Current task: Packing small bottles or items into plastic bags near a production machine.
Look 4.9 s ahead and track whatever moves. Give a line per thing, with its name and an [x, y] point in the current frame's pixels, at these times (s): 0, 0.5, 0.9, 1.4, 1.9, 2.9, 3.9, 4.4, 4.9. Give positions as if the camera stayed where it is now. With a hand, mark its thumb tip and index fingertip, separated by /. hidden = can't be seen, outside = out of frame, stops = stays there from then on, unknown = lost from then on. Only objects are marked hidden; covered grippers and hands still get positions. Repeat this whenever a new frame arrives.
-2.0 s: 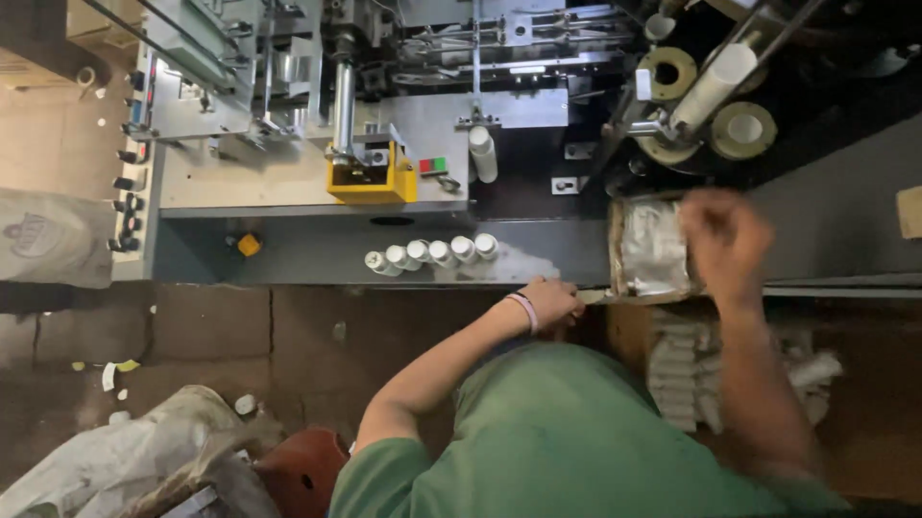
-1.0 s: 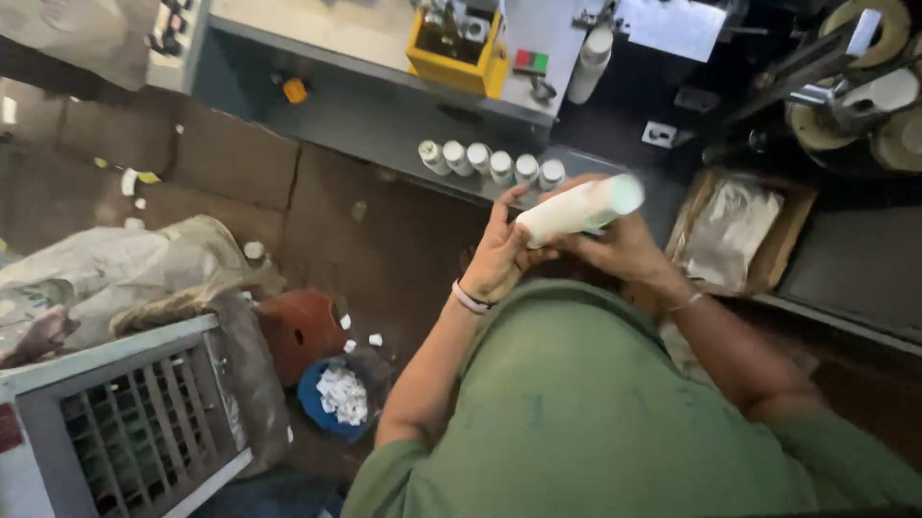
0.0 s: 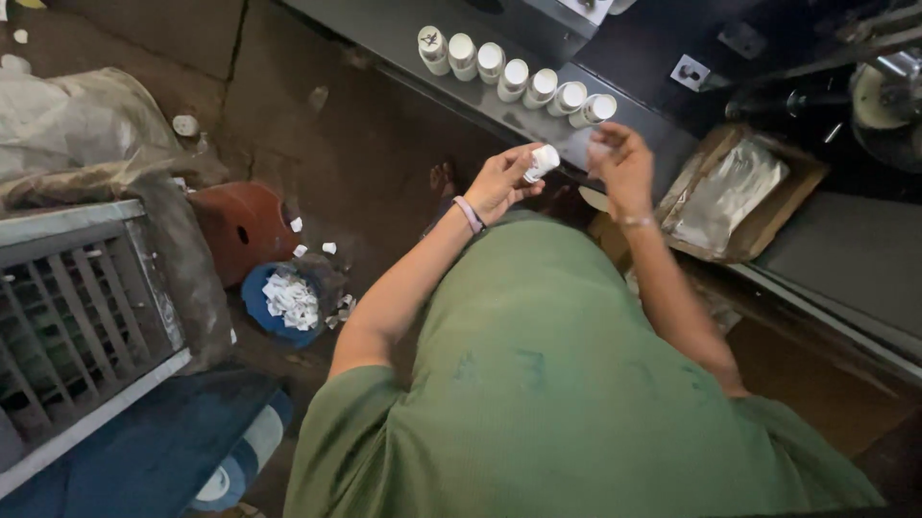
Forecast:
stack of white paper cups: outside outside [645, 12] [640, 161] [628, 139] [621, 135] stops
stack of white paper cups: hidden hidden hidden hidden [515, 187] [686, 158] [629, 128] [646, 159] [646, 159]
short stack of white paper cups: [540, 163] outside hidden hidden hidden hidden hidden hidden hidden
left hand: [530, 154]/[546, 150] [490, 137]/[520, 134] [454, 158]/[482, 165] [587, 177]/[596, 196] [522, 187]/[526, 183] [550, 171]/[559, 169] [537, 202]/[543, 208] [535, 222]/[531, 222] [556, 152]/[574, 113]
right hand: [586, 152]/[602, 130] outside [604, 36]/[627, 11] [671, 147]/[694, 95] [611, 141]/[643, 118] [642, 162]/[685, 142] [620, 133]/[639, 112] unknown

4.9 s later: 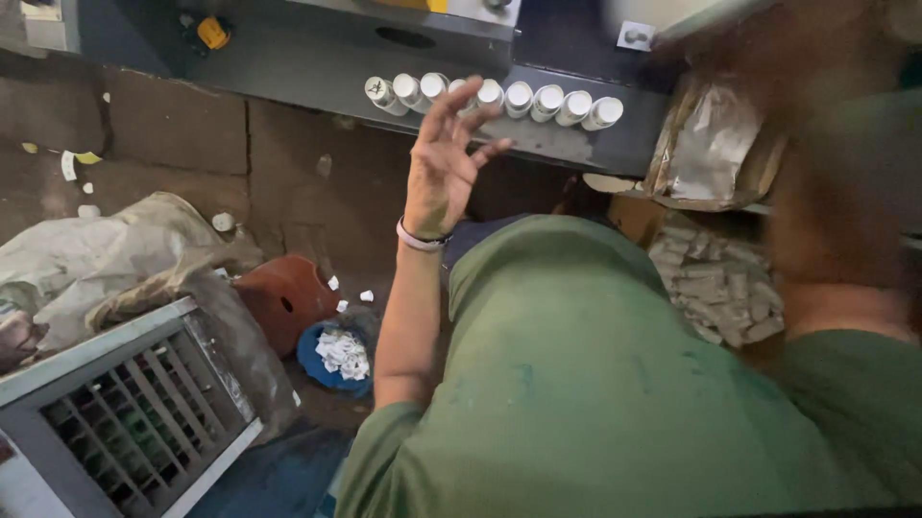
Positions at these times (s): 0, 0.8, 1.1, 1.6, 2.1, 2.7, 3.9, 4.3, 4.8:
stack of white paper cups: [602, 114] [602, 114] [602, 114] [602, 114] [602, 114] [602, 114] [571, 142] [521, 204] hidden
clear plastic bag: hidden hidden hidden [646, 157] [617, 165] [591, 194] [574, 144] [520, 202] hidden
left hand: [466, 145]/[478, 99] [485, 21]/outside [503, 110]/[488, 88] [541, 140]/[540, 120] [599, 187]/[602, 183] [568, 163]/[579, 181] [552, 144]/[556, 140] [563, 143]/[562, 139] [613, 164]/[650, 104]
right hand: [547, 100]/[547, 27] [716, 139]/[712, 129] [708, 144]/[716, 117] [647, 160]/[648, 153] [646, 139]/[658, 127] [634, 157]/[620, 172] [571, 124]/[580, 123] [543, 201]/[544, 196] [616, 163]/[620, 147]

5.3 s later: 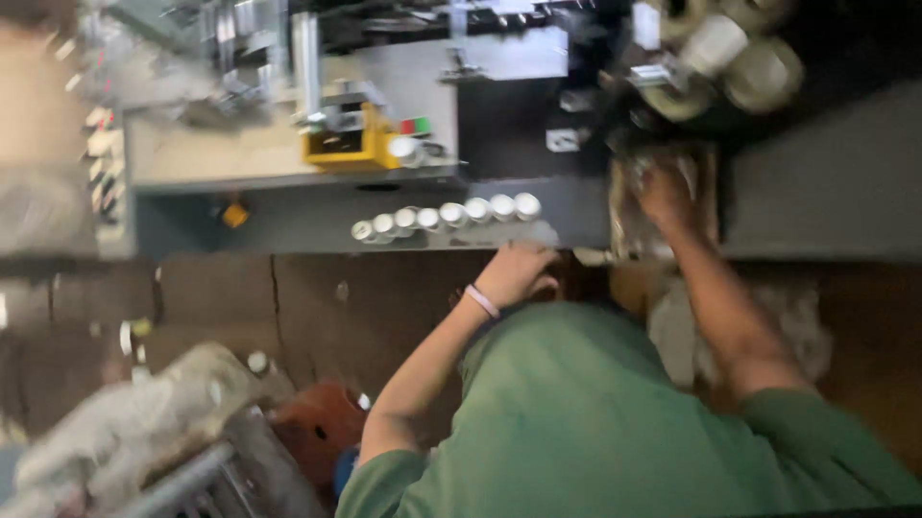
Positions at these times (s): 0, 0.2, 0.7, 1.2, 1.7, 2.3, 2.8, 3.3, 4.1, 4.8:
stack of white paper cups: [527, 207] [527, 207] [527, 207] [527, 207] [527, 207] [527, 207] [527, 207] [527, 207] [525, 234] [460, 191]
clear plastic bag: hidden hidden hidden hidden [505, 285] [494, 277] [519, 291] [544, 357] [525, 228] [471, 188]
left hand: [554, 285]/[553, 259] [522, 293]/[514, 273] [504, 284]/[499, 271] [491, 296]/[492, 284] [506, 286]/[513, 282] [480, 270]/[478, 254] [495, 284]/[502, 288] [487, 332]/[503, 338] [514, 232]/[515, 231] [470, 208]/[456, 179]
right hand: [633, 192]/[644, 182] [645, 174]/[657, 157] [614, 199]/[620, 196] [589, 239]/[592, 232] [501, 257]/[517, 223] [498, 249]/[500, 245] [529, 236]/[528, 256] [553, 267]/[553, 287] [535, 225]/[535, 220] [504, 166]/[500, 171]

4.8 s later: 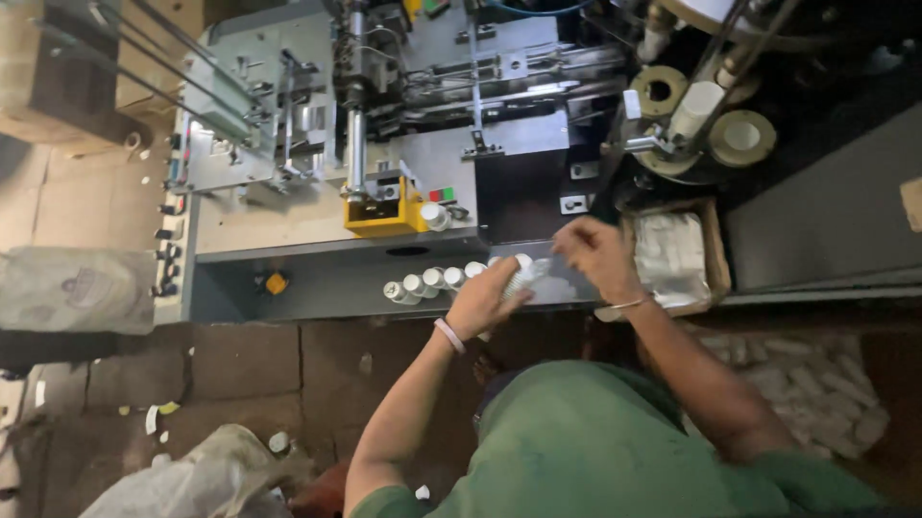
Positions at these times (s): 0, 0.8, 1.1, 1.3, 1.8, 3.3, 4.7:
stack of white paper cups: [536, 281] [536, 281] [536, 281] [536, 281] [536, 281] [514, 274] hidden
clear plastic bag: hidden hidden hidden [608, 282] [614, 281] [515, 274] hidden
left hand: [528, 289]/[514, 264] [553, 351]/[555, 330] [513, 343]/[513, 326] [557, 299]/[565, 276] [597, 311]/[595, 304] [508, 276]/[504, 272] [557, 330]/[557, 322]
right hand: [555, 252]/[552, 257] [647, 260]/[674, 245] [678, 252]/[677, 250] [629, 276]/[633, 270] [646, 290]/[647, 283] [512, 263]/[517, 261] [608, 243]/[609, 237]

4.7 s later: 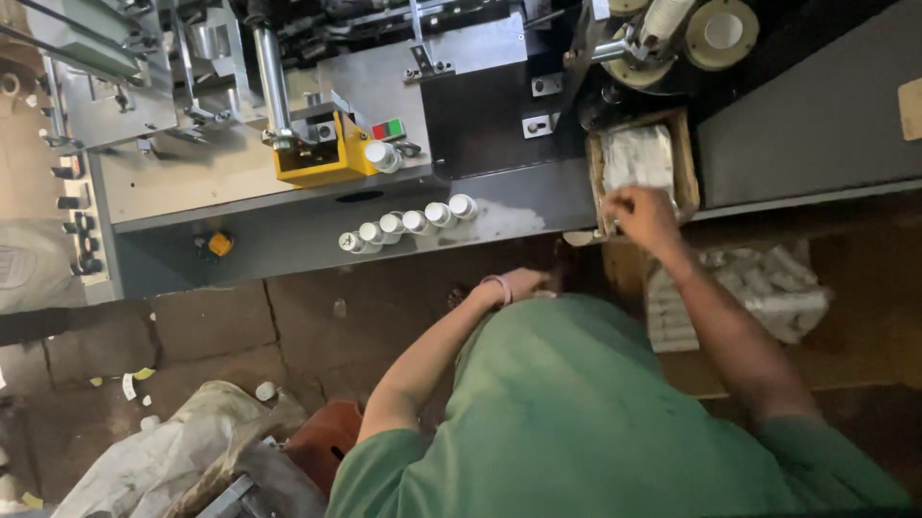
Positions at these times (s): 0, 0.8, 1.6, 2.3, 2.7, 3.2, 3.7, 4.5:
stack of white paper cups: [461, 207] [461, 207] [461, 207] [461, 207] [461, 207] [457, 267] hidden hidden
clear plastic bag: hidden [537, 235] [475, 261] [465, 291] [446, 231] [442, 273] hidden hidden
left hand: [552, 293]/[550, 283] [526, 249]/[516, 229] [466, 258]/[467, 251] [427, 270]/[441, 279] [439, 237]/[440, 240] [433, 267]/[437, 264] [422, 253]/[412, 235] [541, 249]/[545, 225]
right hand: [606, 206]/[606, 198] [542, 226]/[545, 218] [478, 246]/[480, 246] [454, 245]/[460, 266] [437, 217]/[438, 218] [448, 250]/[450, 245] [433, 255]/[432, 252] [582, 165]/[590, 155]

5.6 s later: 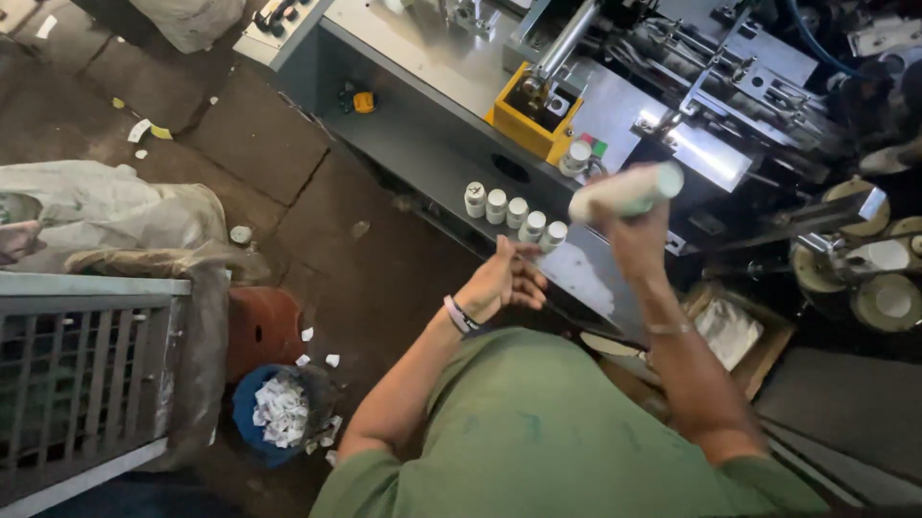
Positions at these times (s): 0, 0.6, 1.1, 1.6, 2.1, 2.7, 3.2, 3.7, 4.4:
stack of white paper cups: [627, 193] [579, 212] [649, 258] [590, 234] [584, 227] [584, 227] [600, 239] [621, 233] [621, 233]
short stack of white paper cups: hidden hidden [560, 240] [542, 256] [564, 240] [630, 142] [630, 142] [604, 147] [581, 152]
left hand: [504, 238]/[543, 252] [499, 215]/[527, 215] [548, 238]/[571, 240] [532, 260]/[539, 259] [546, 240]/[567, 262] [515, 247]/[543, 260] [530, 226]/[541, 236] [538, 237]/[554, 250] [584, 322]/[582, 325]
right hand: [590, 205]/[624, 175] [549, 214]/[570, 188] [605, 255]/[644, 226] [581, 240]/[597, 223] [564, 254]/[583, 228] [627, 209]/[642, 182] [600, 236]/[618, 214] unknown

